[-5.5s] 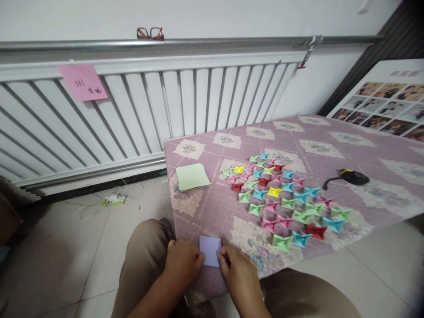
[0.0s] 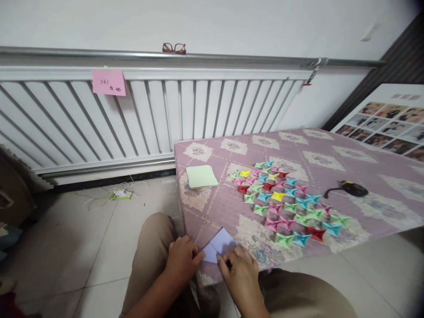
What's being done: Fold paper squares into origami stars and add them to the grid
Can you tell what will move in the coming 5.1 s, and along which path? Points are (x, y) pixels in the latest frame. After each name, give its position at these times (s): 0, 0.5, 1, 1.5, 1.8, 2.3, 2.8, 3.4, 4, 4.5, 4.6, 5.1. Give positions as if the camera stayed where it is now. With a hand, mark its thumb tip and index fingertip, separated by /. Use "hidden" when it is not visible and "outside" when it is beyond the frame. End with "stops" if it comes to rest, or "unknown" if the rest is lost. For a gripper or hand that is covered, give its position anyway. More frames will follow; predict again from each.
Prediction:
left hand: (200, 253)/(195, 256) (200, 252)/(195, 255) (202, 252)/(203, 249) (209, 261)/(217, 256) (207, 259)/(216, 257) (191, 264)/(203, 261) (183, 263)/(201, 261) (184, 266)/(197, 263) (218, 267)/(220, 261) (212, 254)/(213, 253) (210, 252)/(212, 250) (210, 249)/(210, 247)
right hand: (221, 255)/(225, 265) (220, 254)/(225, 264) (220, 254)/(224, 264) (229, 258)/(227, 259) (217, 272)/(213, 263) (203, 287)/(209, 262) (224, 287)/(227, 267) (220, 283)/(226, 266) (236, 264)/(230, 254) (237, 261)/(231, 254) (235, 266)/(230, 257) (217, 254)/(215, 251)

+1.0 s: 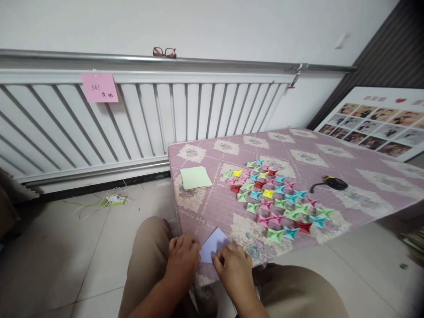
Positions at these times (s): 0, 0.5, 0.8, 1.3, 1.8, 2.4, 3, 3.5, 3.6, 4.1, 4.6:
left hand: (197, 252)/(199, 249) (205, 261)/(213, 255) (203, 259)/(212, 256) (187, 265)/(199, 261) (180, 265)/(197, 261) (180, 267)/(193, 264) (214, 266)/(216, 260) (208, 254)/(209, 253) (206, 251)/(208, 249) (206, 248)/(205, 247) (202, 239)/(204, 242)
right hand: (216, 253)/(220, 262) (224, 256)/(222, 257) (213, 271)/(208, 262) (200, 287)/(205, 261) (220, 285)/(222, 265) (217, 282)/(222, 264) (231, 261)/(224, 252) (231, 259)/(226, 252) (230, 263)/(225, 255) (212, 253)/(210, 250) (219, 245)/(219, 251)

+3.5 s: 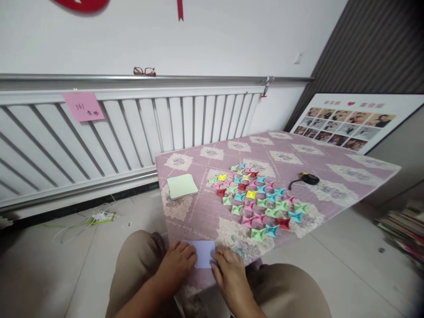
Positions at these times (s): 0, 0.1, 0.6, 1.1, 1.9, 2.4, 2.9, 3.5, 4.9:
lavender origami paper: (201, 254) (201, 253) (196, 245) (197, 245) (187, 271) (199, 249) (197, 249) (200, 246) (199, 243)
left hand: (194, 261)/(195, 260) (192, 259)/(194, 256) (192, 256)/(192, 255) (187, 247)/(189, 250) (195, 241)/(197, 243) (189, 265)/(195, 252) (194, 272)/(195, 263) (189, 260)/(191, 252) (187, 245)/(184, 249)
right hand: (216, 263)/(211, 257) (215, 268)/(210, 260) (198, 260)/(196, 257) (203, 250)/(203, 256) (197, 257)/(203, 266) (207, 247)/(210, 237) (204, 260)/(201, 260) (206, 261)/(202, 263) (202, 250)/(207, 260)

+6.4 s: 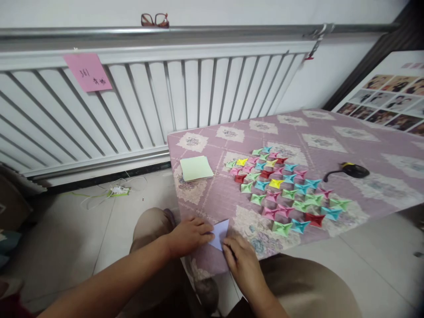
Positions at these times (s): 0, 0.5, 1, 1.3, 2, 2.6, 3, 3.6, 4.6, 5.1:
lavender origami paper: (219, 234) (220, 235) (215, 233) (216, 233) (215, 234) (216, 234) (217, 234) (218, 234) (232, 237) (221, 254)
left hand: (208, 241)/(212, 238) (206, 242)/(213, 239) (199, 233)/(208, 228) (201, 240)/(207, 235) (195, 248)/(202, 238) (195, 248)/(202, 237) (202, 241)/(200, 239) (201, 239)/(201, 239) (213, 247)/(208, 239) (226, 266)/(218, 269)
right hand: (225, 245)/(221, 243) (223, 259)/(217, 248) (208, 262)/(206, 242) (204, 262)/(205, 242) (221, 262)/(216, 250) (224, 259)/(219, 251) (220, 249)/(222, 254) (219, 248)/(221, 249) (238, 251)/(239, 264) (222, 276)/(221, 283)

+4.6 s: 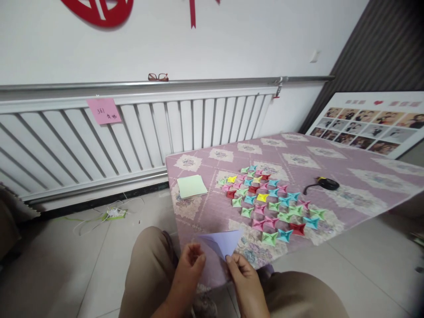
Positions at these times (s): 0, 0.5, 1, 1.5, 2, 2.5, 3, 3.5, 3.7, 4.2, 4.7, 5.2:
lavender origami paper: (222, 243) (211, 256) (209, 269) (201, 274) (206, 297) (204, 297) (204, 299) (204, 302) (205, 299) (207, 295) (208, 293) (209, 286)
left hand: (206, 254)/(202, 249) (215, 265)/(210, 272) (206, 275)/(203, 283) (200, 275)/(200, 276) (202, 295)/(207, 290) (199, 295)/(207, 290) (198, 299)/(206, 293) (197, 300)/(204, 297) (196, 299)/(203, 296) (200, 294)/(199, 289) (203, 291)/(205, 275) (201, 287)/(204, 282)
right hand: (227, 255)/(229, 268) (212, 274)/(213, 285) (242, 262)/(239, 256) (210, 283)/(214, 293) (211, 289)/(211, 286) (208, 289)/(209, 287) (210, 294)/(210, 291) (206, 292)/(209, 290) (205, 285)/(209, 285) (211, 293)/(211, 299) (214, 295)/(213, 298) (214, 291)/(206, 291)

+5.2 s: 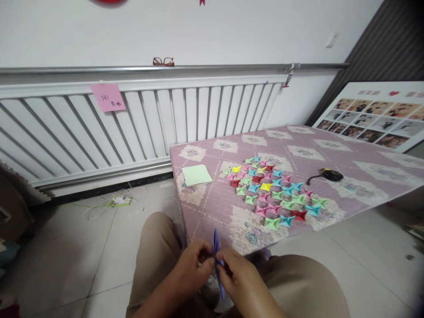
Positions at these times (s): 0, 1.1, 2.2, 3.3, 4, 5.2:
lavender origami paper: (217, 261) (211, 265) (215, 255) (226, 249) stops
left hand: (211, 262)/(213, 258) (204, 252)/(206, 254) (210, 244)/(212, 248) (223, 267)/(226, 269) (226, 262)/(227, 266) (224, 258)/(225, 264)
right hand: (222, 266)/(214, 265) (222, 281)/(212, 272) (215, 258)/(214, 266) (225, 260)/(226, 269) (227, 255)/(227, 259) (228, 245)/(225, 249)

